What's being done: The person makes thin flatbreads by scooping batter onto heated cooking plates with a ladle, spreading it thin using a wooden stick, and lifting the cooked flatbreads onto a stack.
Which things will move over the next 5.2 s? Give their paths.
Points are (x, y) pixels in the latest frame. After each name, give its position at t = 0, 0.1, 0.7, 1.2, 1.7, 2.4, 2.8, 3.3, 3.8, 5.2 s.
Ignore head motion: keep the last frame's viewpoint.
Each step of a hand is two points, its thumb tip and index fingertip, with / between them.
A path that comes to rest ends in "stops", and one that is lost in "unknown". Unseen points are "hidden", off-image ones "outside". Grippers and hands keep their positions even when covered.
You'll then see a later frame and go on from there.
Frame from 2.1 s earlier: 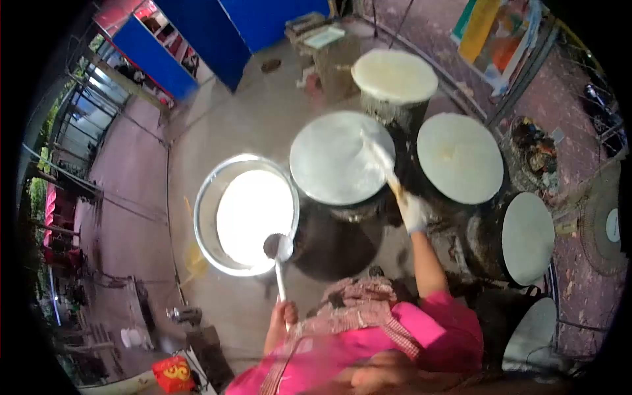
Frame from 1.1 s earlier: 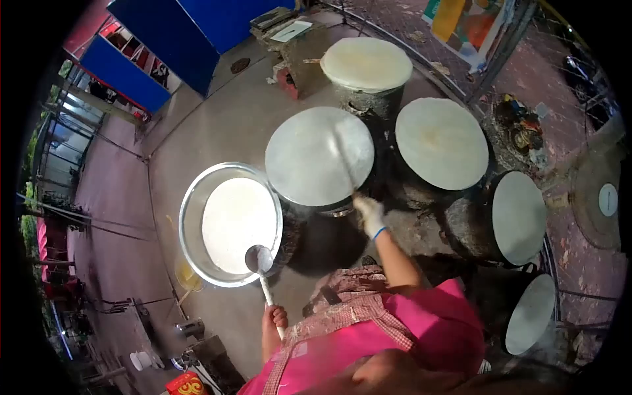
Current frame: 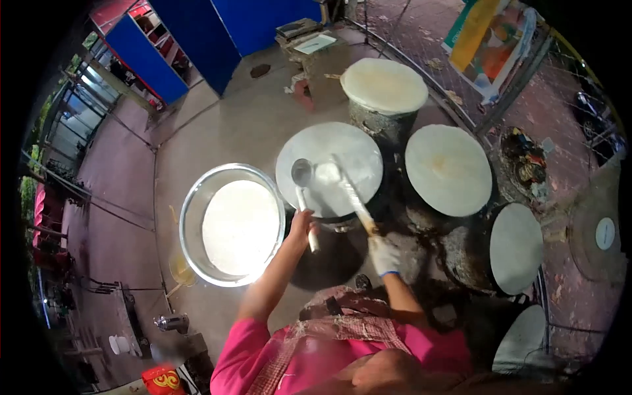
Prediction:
metal ladle with white handle: (301, 188) (305, 191) (279, 226) (334, 256) (389, 245) (366, 273) (357, 283) (346, 273) (328, 245) (306, 227)
long flat wooden spreading stick: (354, 197) (339, 201) (341, 202) (485, 252) (471, 262) (430, 222) (426, 235) (451, 123) (456, 53) (400, 70)
thin round flatbread: (447, 170) (447, 170) (447, 170) (447, 170) (447, 170) (449, 170) (446, 169) (452, 156) (484, 112) (384, 88)
left hand: (311, 209)/(306, 213) (316, 209)/(313, 216) (271, 274)/(271, 293) (320, 280)/(330, 280) (371, 270)/(372, 280) (358, 304)/(369, 295) (355, 315)/(365, 314) (344, 305)/(352, 295) (328, 278)/(336, 268) (320, 255)/(327, 244)
right hand: (372, 240)/(376, 237) (361, 245)/(363, 240) (366, 241)/(375, 237) (471, 296)/(474, 299) (477, 310)/(484, 305) (467, 221)/(464, 204) (469, 208)/(467, 204) (491, 164)/(494, 158) (508, 87)/(510, 83) (410, 96)/(415, 95)

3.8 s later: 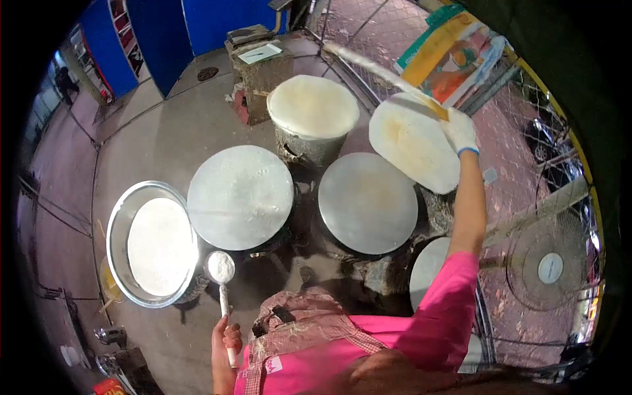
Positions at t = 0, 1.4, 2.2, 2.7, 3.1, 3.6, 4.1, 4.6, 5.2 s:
metal ladle with white handle: (223, 284) (198, 268) (162, 290) hidden (92, 251) (222, 281) (393, 188) (394, 138) (303, 198)
long flat wooden spreading stick: (387, 78) (327, 92) (175, 281) (73, 206) (140, 258) (274, 301) (410, 241) (405, 220) (379, 189)
thin round flatbread: (415, 143) (311, 109) stops
left hand: (224, 317)/(231, 308) (209, 298)/(217, 287) (163, 290)/(161, 295) unknown
right hand: (444, 120)/(448, 115) (332, 121)/(339, 120) (191, 288)/(201, 279) (108, 245)/(110, 233) (176, 284)/(187, 282) (307, 337)/(314, 333) (404, 289)/(411, 283) (396, 257)/(400, 257) (374, 230)/(377, 229)

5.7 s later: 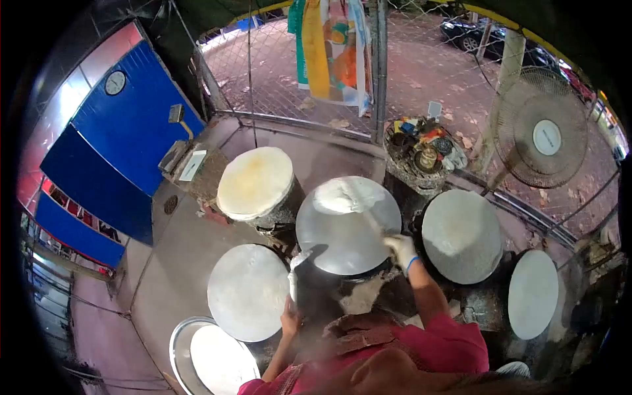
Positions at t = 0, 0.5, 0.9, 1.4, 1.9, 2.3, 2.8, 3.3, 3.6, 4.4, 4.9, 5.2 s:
metal ladle with white handle: (294, 270) (305, 282) (301, 290) (303, 312) (300, 324) (302, 327) (297, 344) (281, 361) (268, 360) (303, 341) (318, 331) (310, 332)
long flat wooden spreading stick: (367, 214) (349, 222) (347, 229) (347, 202) (330, 196) (355, 220) (419, 261) (375, 288) (355, 279) (384, 252) (384, 193) (347, 234)
left hand: (298, 313)/(288, 297) (313, 324)/(301, 310) (313, 329)/(300, 317) (318, 345)/(305, 336) (323, 357)/(306, 348) (327, 366)/(308, 356) (302, 381)/(292, 368) outside/(277, 383) outside/(275, 385) (307, 381)/(305, 377) (320, 370)/(319, 369) (311, 370)/(310, 370)
right hand: (385, 241)/(385, 239) (391, 238)/(395, 243) (391, 232)/(393, 235) (387, 211)/(387, 213) (371, 203)/(375, 204) (391, 211)/(393, 213) (452, 279)/(451, 277) (387, 319)/(391, 313) (371, 307)/(375, 300) (401, 290)/(403, 287) (397, 219)/(399, 218) (374, 264)/(382, 264)

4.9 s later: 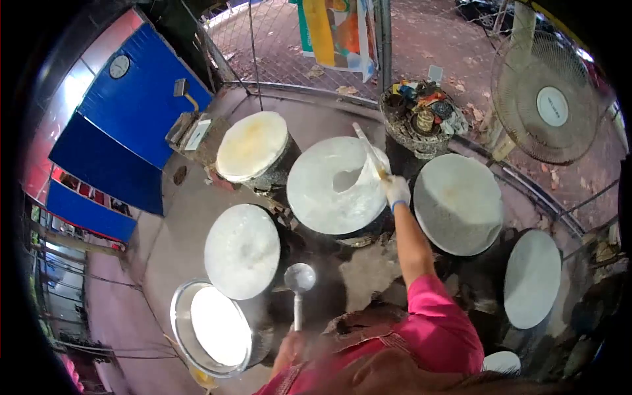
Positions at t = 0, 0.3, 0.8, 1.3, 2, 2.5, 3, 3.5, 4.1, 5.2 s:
metal ladle with white handle: (298, 290) (291, 291) (269, 280) (278, 219) (294, 264) (336, 302) (325, 302) (307, 309) (250, 317) (231, 320)
long flat wooden spreading stick: (371, 152) (329, 192) (386, 169) (365, 194) (333, 235) (410, 253) (510, 184) (502, 150) (275, 83) (221, 173)
thin round flatbread: (458, 203) (458, 203) (458, 203) (458, 203) (458, 203) (458, 203) (456, 205) (459, 202) (387, 134) (257, 136)
left hand: (297, 331)/(296, 330) (289, 330)/(289, 330) (270, 319)/(268, 327) (286, 245)/(279, 254) (289, 285)/(283, 297) (322, 327)/(332, 325) (319, 335)/(321, 341) (306, 338)/(307, 342) (259, 343)/(260, 353) (251, 338)/(250, 338)
right hand: (384, 179)/(387, 179) (356, 224)/(366, 225) (394, 208)/(397, 206) (393, 231)/(399, 227) (363, 288)/(371, 284) (457, 277)/(463, 269) (500, 231)/(503, 233) (493, 213)/(498, 218) (336, 86)/(343, 76) (250, 160)/(251, 145)

